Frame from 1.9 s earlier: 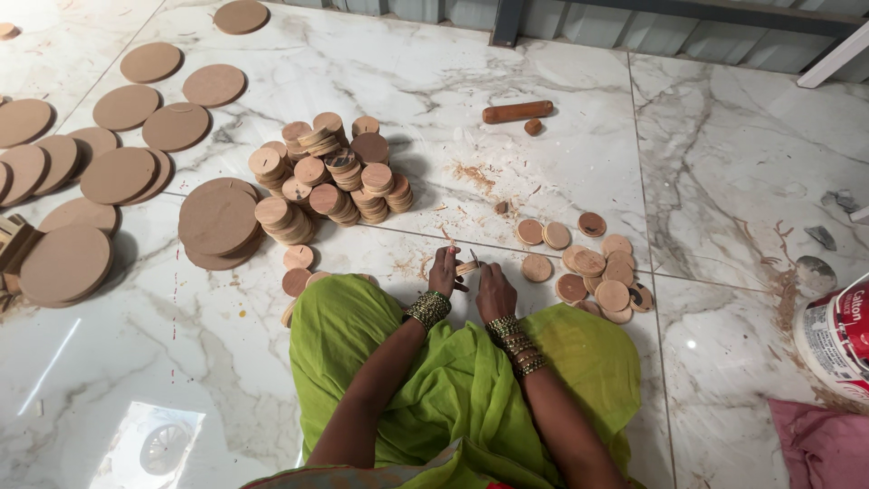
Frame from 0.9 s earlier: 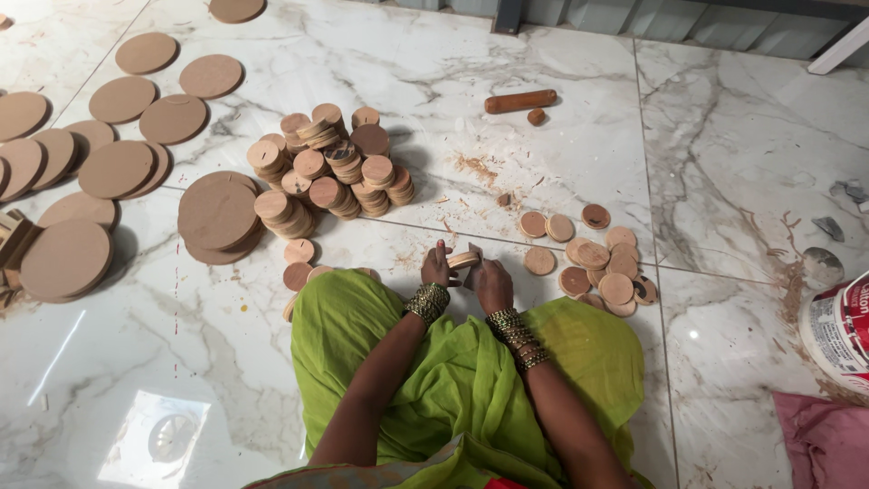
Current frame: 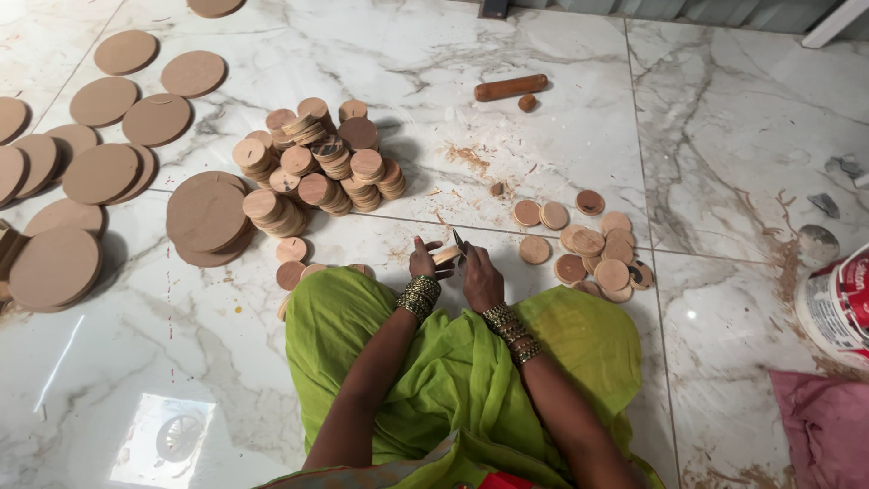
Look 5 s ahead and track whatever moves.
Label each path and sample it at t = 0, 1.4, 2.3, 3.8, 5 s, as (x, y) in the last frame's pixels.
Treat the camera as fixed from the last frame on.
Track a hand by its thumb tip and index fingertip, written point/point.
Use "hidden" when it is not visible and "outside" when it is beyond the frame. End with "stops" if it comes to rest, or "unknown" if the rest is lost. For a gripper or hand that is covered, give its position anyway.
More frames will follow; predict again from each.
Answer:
dark sandpaper piece: (459, 240) (464, 276) (462, 286) (459, 277) (441, 266)
small light wooden disc: (445, 254) (539, 220) stops
small light wooden disc: (284, 308) (284, 308) hidden (229, 285) (423, 254)
small light wooden disc: (312, 272) (312, 272) (334, 267) (415, 244) (415, 244)
left hand: (414, 224)/(446, 235) (438, 211)/(434, 213) (337, 268)/(311, 236) (221, 280)/(240, 269) (408, 224)/(437, 231)
right hand: (464, 258)/(465, 235) (469, 277)/(470, 279) (456, 276)/(468, 288) (451, 271)/(467, 285) (433, 293)/(428, 264)

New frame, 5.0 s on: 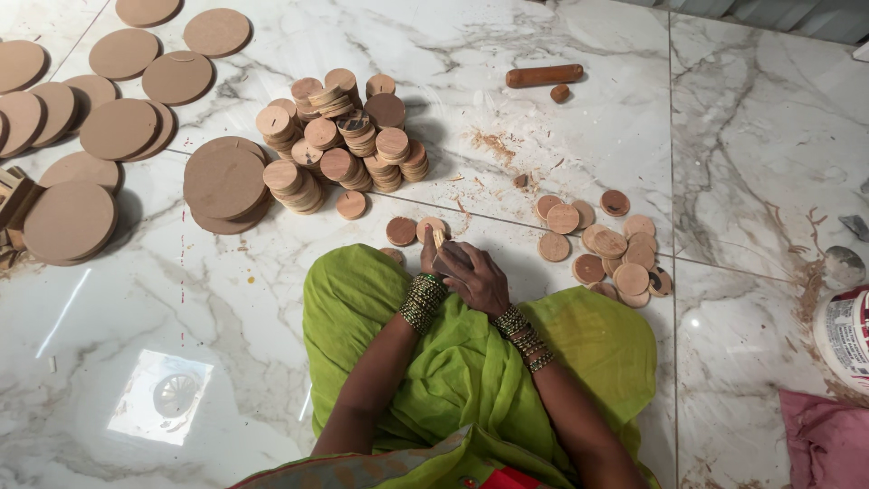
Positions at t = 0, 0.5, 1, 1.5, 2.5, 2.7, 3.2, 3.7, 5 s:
dark sandpaper piece: (455, 254) (463, 251) (461, 248) (469, 241) (468, 244) (471, 244) (466, 244) (462, 245) (490, 238)
small light wooden disc: (439, 240) (450, 239) (449, 242) (463, 259) (462, 261) (460, 256) (454, 255) (450, 253) (476, 258)
left hand: (424, 208)/(453, 218) (445, 214)/(465, 230) (451, 220)/(459, 227) (457, 214)/(463, 233) (455, 217)/(470, 237) (448, 214)/(465, 237) (439, 214)/(456, 224) (431, 217)/(445, 218) (459, 222)/(460, 223)
right hand: (444, 280)/(442, 250) (462, 270)/(456, 247) (459, 265)/(456, 242) (474, 251)/(468, 233) (472, 255)/(468, 234) (476, 254)/(470, 233) (469, 261)/(466, 237) (472, 258)/(463, 237) (479, 242)/(483, 232)

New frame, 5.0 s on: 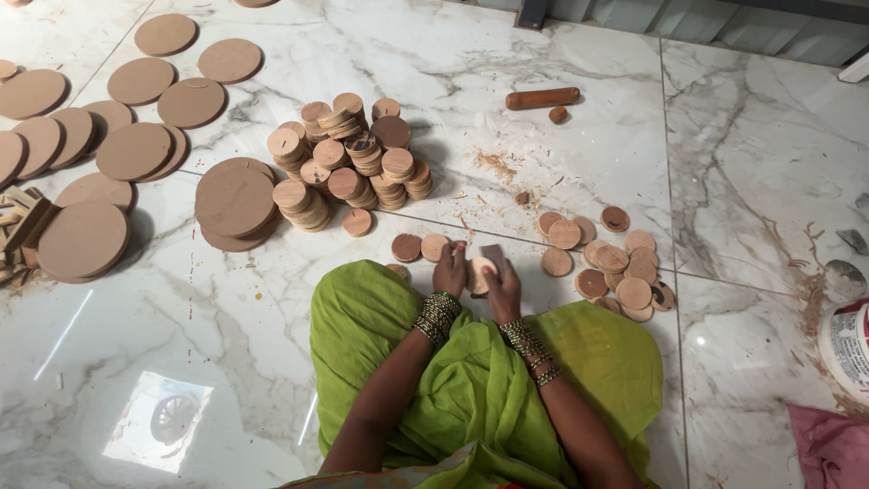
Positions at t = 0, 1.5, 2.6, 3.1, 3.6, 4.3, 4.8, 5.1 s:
dark sandpaper piece: (493, 255) (478, 258) (504, 256) (479, 256) (480, 257) (496, 257) (599, 225) (516, 258)
small light wooden disc: (479, 274) (473, 280) (483, 267) (475, 275) (476, 282) (481, 278) (594, 250) (602, 275)
left hand: (461, 239)/(463, 240) (459, 241)/(463, 236) (471, 240)/(472, 246) (465, 241)/(474, 241) (461, 241)/(468, 236) (462, 244)/(466, 241) (473, 257)/(467, 252) (458, 244)/(444, 223)
right hand: (481, 259)/(486, 249) (486, 268)/(476, 251) (493, 260)/(494, 244) (484, 268)/(479, 246) (486, 265)/(476, 249) (485, 263)/(491, 243) (596, 241)/(606, 217) (511, 267)/(517, 249)

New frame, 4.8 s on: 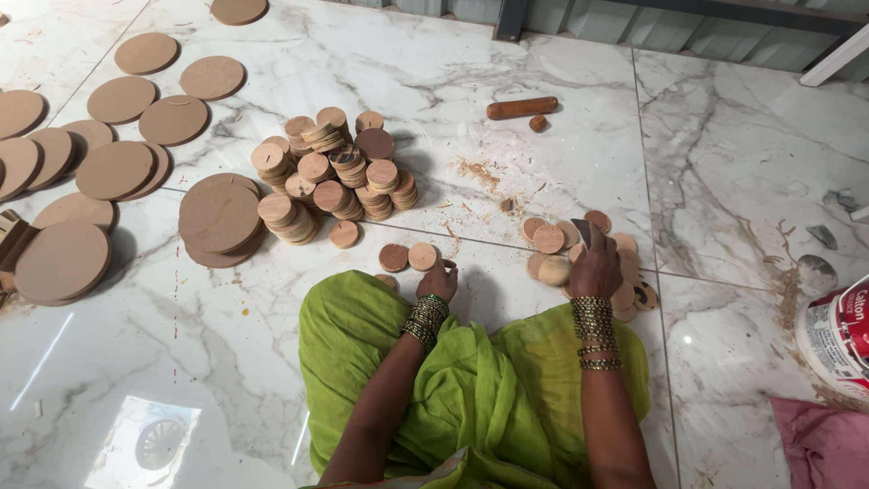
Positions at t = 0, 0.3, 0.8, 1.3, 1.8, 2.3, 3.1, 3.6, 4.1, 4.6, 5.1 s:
dark sandpaper piece: (582, 230) (503, 264) (477, 286) (468, 280) (489, 257) (485, 264) stops
small light wooden disc: (578, 254) (587, 278) stops
small light wooden disc: (422, 255) (422, 254) (422, 257) (419, 256) (462, 260) (469, 272) (472, 265) (468, 272) stops
left hand: (461, 265)/(455, 260) (446, 253)/(431, 233) (421, 241)/(412, 226) (446, 253)/(429, 221) (469, 271)/(462, 244) (474, 280)/(472, 259) (471, 272)/(480, 266) (474, 273)/(480, 265) (476, 277)/(475, 270) (474, 280)/(468, 266) (476, 285)/(469, 268)
right hand: (580, 245)/(589, 221) (499, 274)/(504, 256) (477, 290)/(479, 277) (472, 284)/(468, 270) (486, 273)/(484, 246) (485, 281)/(479, 255) (493, 276)/(488, 248) (486, 283)/(477, 256) stops

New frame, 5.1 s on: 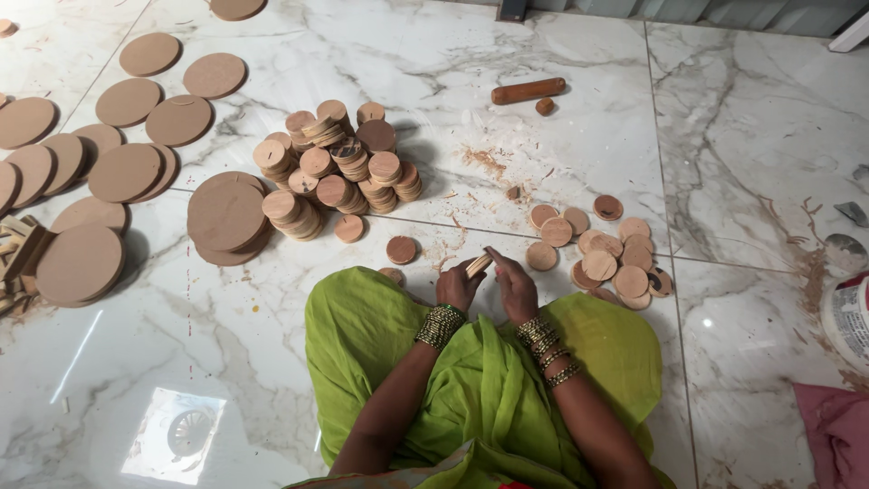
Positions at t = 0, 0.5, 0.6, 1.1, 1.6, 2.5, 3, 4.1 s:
dark sandpaper piece: (492, 254) (491, 255) (490, 254) (478, 260) (473, 264) (474, 261) (475, 262) (485, 257)
right hand: (497, 266)/(489, 244) (495, 266)/(488, 246) (497, 266)/(490, 245) (484, 276)/(476, 254) (483, 279)/(473, 257) (484, 276)/(474, 256) (487, 273)/(478, 255) (491, 267)/(483, 251)

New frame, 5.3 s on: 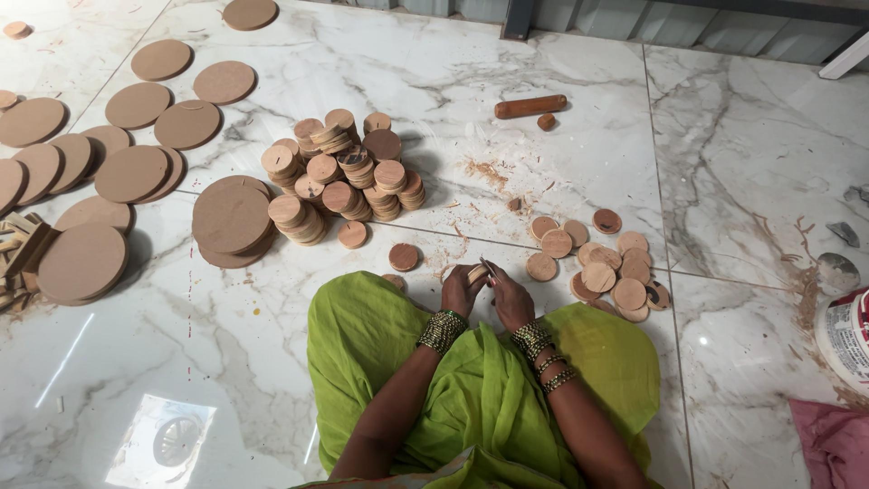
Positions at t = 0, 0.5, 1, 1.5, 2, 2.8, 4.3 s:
small light wooden disc: (477, 273) (478, 275) (480, 274) (458, 277) (454, 273) hidden hidden
small reddish-brown wooden disc: (403, 257) (403, 257) (403, 257) (403, 257) (403, 257) (403, 257) (475, 257)
left hand: (491, 275)/(485, 264) (486, 280)/(481, 264) (492, 278)/(482, 257) (459, 253)/(437, 246) (467, 258)/(446, 250) (488, 310)/(471, 275) (490, 262)/(475, 237)
right hand: (491, 279)/(486, 260) (493, 281)/(490, 258) (495, 281)/(491, 255) (481, 288)/(476, 265) (479, 293)/(477, 270) (504, 270)/(502, 272) (503, 269)/(504, 244)

